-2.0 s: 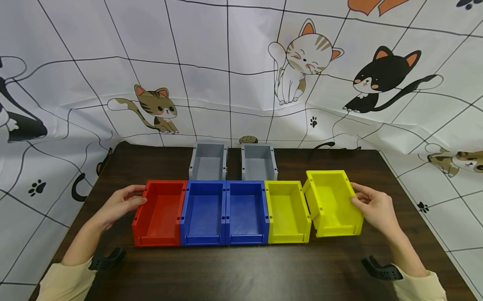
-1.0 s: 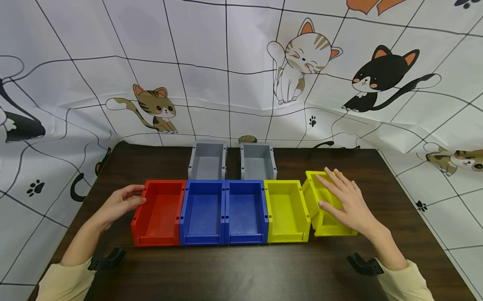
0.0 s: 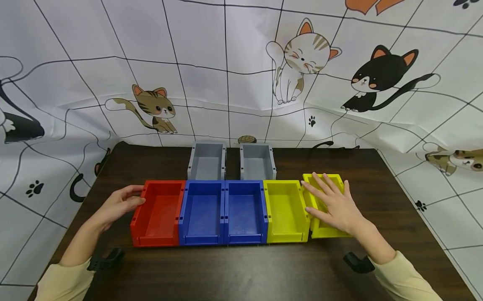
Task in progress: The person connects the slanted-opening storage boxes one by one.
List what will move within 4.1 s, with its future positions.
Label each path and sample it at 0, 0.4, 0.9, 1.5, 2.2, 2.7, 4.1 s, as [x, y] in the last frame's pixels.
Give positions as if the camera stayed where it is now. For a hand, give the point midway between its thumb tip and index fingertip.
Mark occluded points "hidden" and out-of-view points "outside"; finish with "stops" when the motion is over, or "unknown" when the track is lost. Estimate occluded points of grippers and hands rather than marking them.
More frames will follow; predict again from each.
yellow storage box: [328, 207] [328, 207] [324, 209] [323, 210] [319, 210] [304, 210] [304, 210]
connected row of red, blue and yellow storage boxes: [221, 212] [221, 212] [221, 212] [221, 212] [215, 212] [196, 213] [196, 213]
left hand: [144, 192] [145, 192] [145, 192] [145, 193] [139, 193] [128, 193] [120, 193]
right hand: [302, 195] [301, 196] [299, 199] [298, 201] [293, 168] [276, 152] [268, 151]

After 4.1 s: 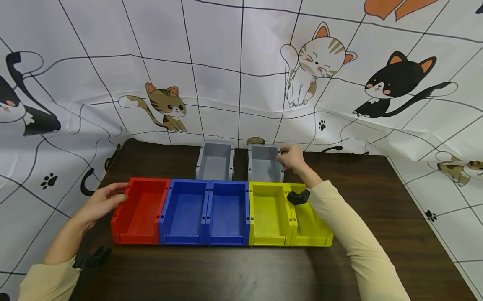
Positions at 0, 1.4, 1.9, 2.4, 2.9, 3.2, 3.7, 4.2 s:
gray storage box: [266, 166] [317, 158] [339, 164] [357, 178] [365, 200] [363, 206] [358, 208] [358, 207]
right hand: [276, 153] [330, 142] [351, 148] [366, 161] [374, 180] [371, 185] [366, 187] [365, 188]

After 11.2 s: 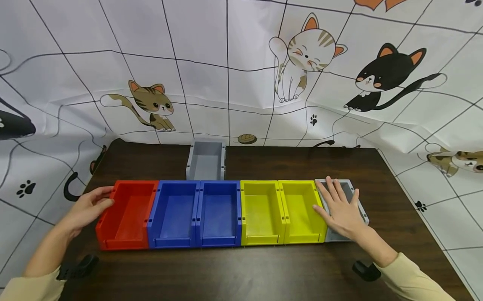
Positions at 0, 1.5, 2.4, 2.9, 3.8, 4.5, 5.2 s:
gray storage box: [206, 162] [206, 162] [206, 162] [206, 162] [206, 162] [215, 162] [250, 154]
right hand: [311, 193] [284, 166] [236, 153] [222, 153] [219, 153] [227, 151] [261, 142]

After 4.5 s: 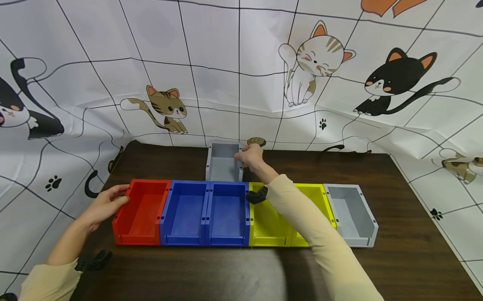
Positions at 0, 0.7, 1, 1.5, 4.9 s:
gray storage box: [225, 164] [259, 157] [275, 155] [306, 154] [386, 208]
left hand: [130, 191] [130, 191] [130, 191] [129, 190] [117, 190]
right hand: [236, 153] [270, 145] [288, 144] [320, 142] [393, 193]

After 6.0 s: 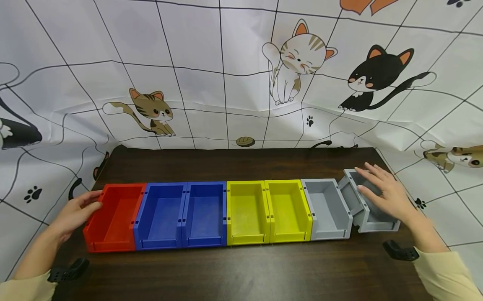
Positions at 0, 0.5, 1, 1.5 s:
right hand: [354, 178] [345, 181] [343, 183] [339, 186]

